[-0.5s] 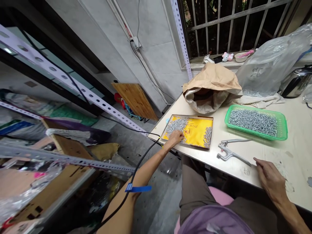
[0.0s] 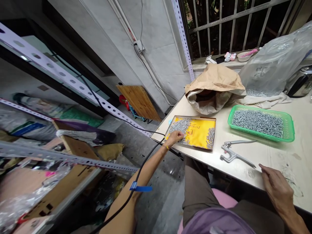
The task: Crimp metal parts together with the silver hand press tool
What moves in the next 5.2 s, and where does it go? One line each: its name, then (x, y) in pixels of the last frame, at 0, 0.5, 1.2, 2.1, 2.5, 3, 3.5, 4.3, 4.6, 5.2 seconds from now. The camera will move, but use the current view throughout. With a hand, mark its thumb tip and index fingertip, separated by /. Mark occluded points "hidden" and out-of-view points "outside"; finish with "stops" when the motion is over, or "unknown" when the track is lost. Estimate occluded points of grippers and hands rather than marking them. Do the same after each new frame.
silver hand press tool: (233, 155) (233, 155) (233, 155) (233, 155) (233, 155) (233, 155) (233, 155) (235, 155) (234, 155) (241, 164)
small metal pin: hidden hidden hidden hidden hidden hidden hidden (222, 149) (226, 152) (229, 166)
left hand: (182, 136)/(182, 138) (187, 140)/(187, 141) (185, 140)/(188, 140) (193, 138)/(192, 140) (201, 143)/(199, 144) (197, 146)/(196, 146) (197, 137)/(197, 139) (223, 152)/(222, 152) (227, 154)/(225, 155) (232, 167)/(228, 169)
right hand: (263, 171)/(258, 164) (264, 170)/(258, 163) (264, 170)/(258, 164) (265, 170)/(259, 164) (265, 170)/(259, 164) (265, 170)/(259, 165) (266, 170)/(260, 165) (253, 165)/(249, 159) (246, 159)/(244, 159) (255, 167)/(250, 165)

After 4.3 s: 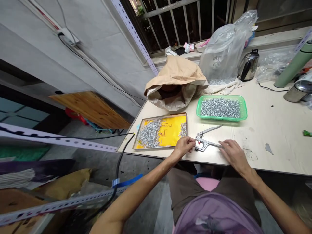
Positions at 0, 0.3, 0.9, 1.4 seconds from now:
silver hand press tool: (205, 143) (206, 143) (213, 149) (212, 150)
small metal pin: (195, 141) (199, 143) (204, 154) (206, 156)
left hand: (196, 143)/(195, 144) (200, 144)/(199, 146) (207, 154)/(203, 157) (209, 157)/(203, 160)
right hand: (221, 147)/(218, 142) (217, 143)/(215, 144) (224, 148)/(220, 148) (219, 152)/(215, 135)

